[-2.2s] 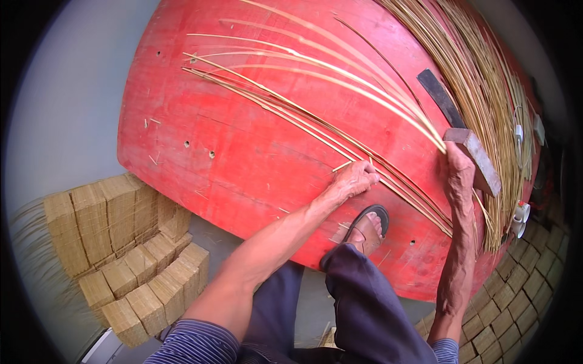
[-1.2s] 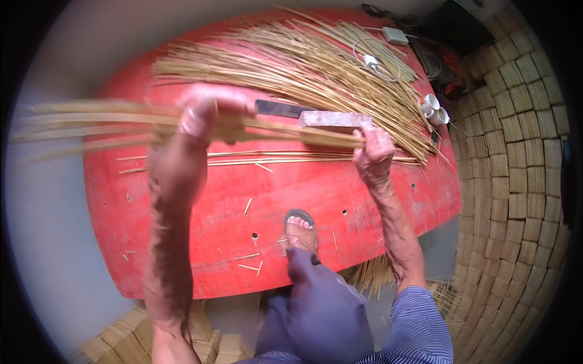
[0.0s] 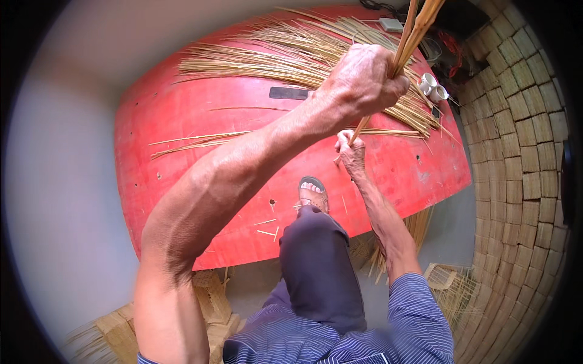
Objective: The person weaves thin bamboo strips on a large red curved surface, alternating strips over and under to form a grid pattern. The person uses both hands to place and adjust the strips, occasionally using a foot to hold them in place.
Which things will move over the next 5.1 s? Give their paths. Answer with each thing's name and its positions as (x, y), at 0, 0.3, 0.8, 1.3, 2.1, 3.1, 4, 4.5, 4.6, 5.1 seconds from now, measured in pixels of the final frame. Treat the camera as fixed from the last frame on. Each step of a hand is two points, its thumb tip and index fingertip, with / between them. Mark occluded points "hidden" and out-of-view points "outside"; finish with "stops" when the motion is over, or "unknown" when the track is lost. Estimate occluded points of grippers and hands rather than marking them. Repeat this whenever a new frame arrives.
bunch of long bamboo strips: (401, 56) (305, 86) (233, 138) (238, 151) (275, 198) (248, 212) (226, 216) (229, 212) (231, 212) (235, 214)
left hand: (408, 79)/(386, 81) (298, 65)/(299, 73) (281, 180)/(272, 162) (273, 277)/(273, 267) (256, 196)/(261, 195) (264, 202)/(272, 202) (272, 213)/(268, 208) (272, 210)/(266, 203) (272, 211)/(266, 204) (272, 215)/(269, 206)
right hand: (340, 133)/(338, 137) (351, 136)/(352, 135) (325, 147)/(328, 149) (327, 145)/(324, 141) (335, 189)/(334, 174) (352, 179)/(355, 172) (292, 194)/(293, 193) (290, 189)/(291, 188) (288, 189)/(289, 187) (290, 195)/(291, 191)

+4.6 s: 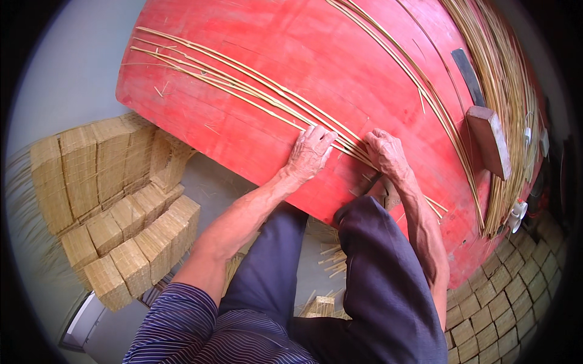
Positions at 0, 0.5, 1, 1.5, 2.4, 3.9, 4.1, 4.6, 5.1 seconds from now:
bunch of long bamboo strips: (278, 102) (282, 108) (283, 109) (283, 110) (295, 114) (292, 117) (293, 120) (287, 112) (271, 114)
left hand: (330, 148)/(334, 136) (326, 152)/(334, 141) (326, 151)/(333, 142) (330, 145)/(329, 144) (331, 152)/(340, 138) (333, 152)/(343, 131) (331, 154)/(344, 128) (336, 156)/(342, 127) (312, 142)/(301, 117)
right hand: (371, 145)/(373, 145) (366, 153)/(370, 151) (366, 153)/(372, 151) (363, 156)/(372, 150) (361, 153)/(370, 149) (397, 147)/(400, 149) (426, 192)/(426, 202) (419, 195)/(420, 201) (401, 158)/(402, 164)

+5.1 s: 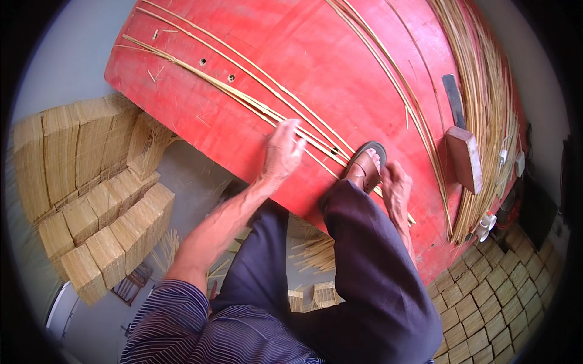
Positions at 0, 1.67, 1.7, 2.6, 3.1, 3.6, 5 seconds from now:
bunch of long bamboo strips: (269, 111) (295, 126) (293, 126) (313, 137) (283, 115) (277, 117) (265, 114)
left hand: (305, 143)/(297, 118) (296, 150)/(293, 141) (292, 149)/(289, 141) (299, 142)/(303, 131) (298, 131)/(308, 125) (307, 129)/(312, 120) (290, 106)/(297, 101)
right hand: (386, 166)/(386, 172) (332, 163)/(333, 156) (329, 163)/(330, 154) (327, 159)/(331, 155) (351, 137)/(353, 138) (354, 138)/(349, 135) (341, 122)/(345, 117)

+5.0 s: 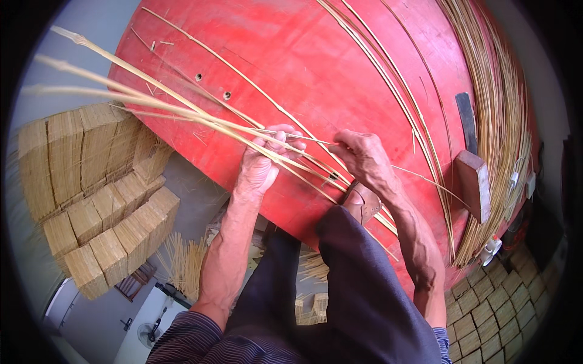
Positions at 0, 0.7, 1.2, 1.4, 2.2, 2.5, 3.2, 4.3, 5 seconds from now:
bunch of long bamboo strips: (255, 138) (272, 132) (272, 132) (272, 132) (250, 125) (273, 125) (256, 134) (266, 140) (285, 133)
thin bamboo strip: (323, 142) (333, 130) (274, 157) (271, 160) (284, 135) (342, 133) (330, 101) stops
thin bamboo strip: hidden hidden hidden hidden hidden hidden hidden (391, 80) (344, 118)
small bunch of bamboo strips: (405, 105) (405, 105) (405, 105) (405, 105) (405, 105) (405, 105) (368, 57) (386, 106) (386, 106)
left hand: (278, 134)/(288, 126) (259, 167)/(265, 166) (268, 164)/(272, 161) (270, 161)/(272, 159) (241, 125)/(251, 117) (253, 103)/(269, 88) (221, 122)/(253, 108) (253, 122)/(275, 106) (255, 160)/(261, 155)
right hand: (335, 149)/(339, 143) (383, 103)/(381, 99) (393, 94)/(387, 88) (396, 98)/(391, 92) (401, 157)/(398, 154) (386, 169)/(388, 169) (425, 132)/(427, 132) (396, 121)/(393, 105) (376, 106)/(378, 107)

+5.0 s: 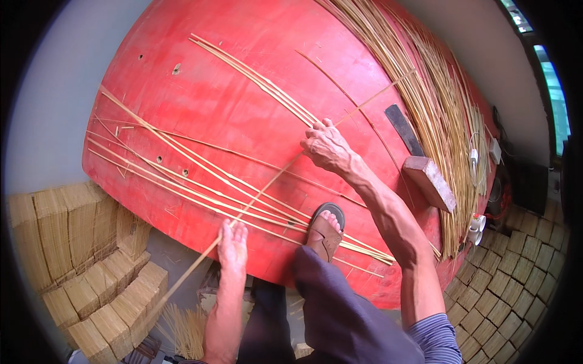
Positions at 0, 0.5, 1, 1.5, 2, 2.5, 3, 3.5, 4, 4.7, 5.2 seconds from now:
bunch of long bamboo strips: (232, 198) (232, 198) (232, 198) (232, 198) (232, 198) (219, 204) (217, 207) (217, 208) (220, 204) (220, 200) (204, 193)
thin bamboo strip: (282, 170) (277, 187) (296, 181) (281, 202) (286, 212) (286, 200) stops
left hand: (221, 225)/(225, 219) (234, 248)/(237, 243) (254, 250)/(263, 251) (262, 244)/(259, 236) (282, 254)/(277, 243) (239, 216)/(240, 212) (242, 213)/(244, 208) (250, 213)/(249, 217) (239, 214)/(237, 210) (250, 218)/(250, 216) (242, 202)/(243, 191)
right hand: (309, 151)/(311, 151) (323, 104)/(334, 91) (338, 102)/(345, 93) (310, 165)/(311, 167) (312, 196)/(308, 191) (277, 216)/(276, 209) (275, 214)/(273, 214) (277, 213)/(276, 212) (276, 217)/(276, 215) (273, 216)/(276, 213) (279, 201)/(284, 197)

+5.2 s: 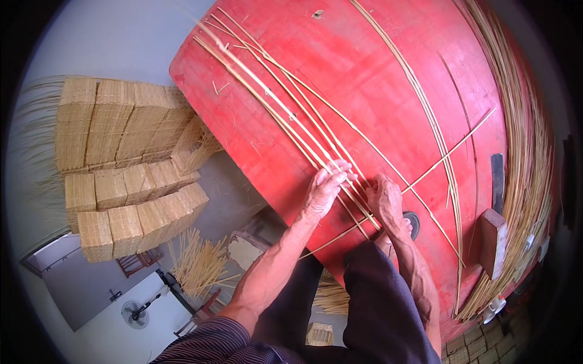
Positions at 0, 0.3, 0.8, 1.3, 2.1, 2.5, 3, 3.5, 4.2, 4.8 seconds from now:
bunch of long bamboo strips: (310, 146) (318, 147) (319, 146) (320, 141) (330, 163) stops
thin bamboo strip: (364, 138) (364, 138) (365, 133) (366, 122) (358, 162) (354, 164) (347, 160) (345, 165) (397, 164) (397, 167)
left hand: (342, 172)/(345, 162) (347, 169)/(345, 154) (347, 166)/(343, 146) (342, 161)/(340, 126) (297, 156)/(300, 161) (285, 178)/(288, 177) (251, 181)/(253, 181) (266, 198)/(268, 198) (320, 211)/(322, 209) (324, 210)/(327, 197)
right hand: (371, 188)/(378, 187) (374, 188)/(378, 187) (400, 176)/(401, 168) (398, 167)/(398, 159) (360, 172)/(361, 167) (365, 162)/(363, 158) (366, 155)/(367, 154) (371, 155)/(370, 156) (437, 118)/(446, 110) (433, 121)/(439, 113)

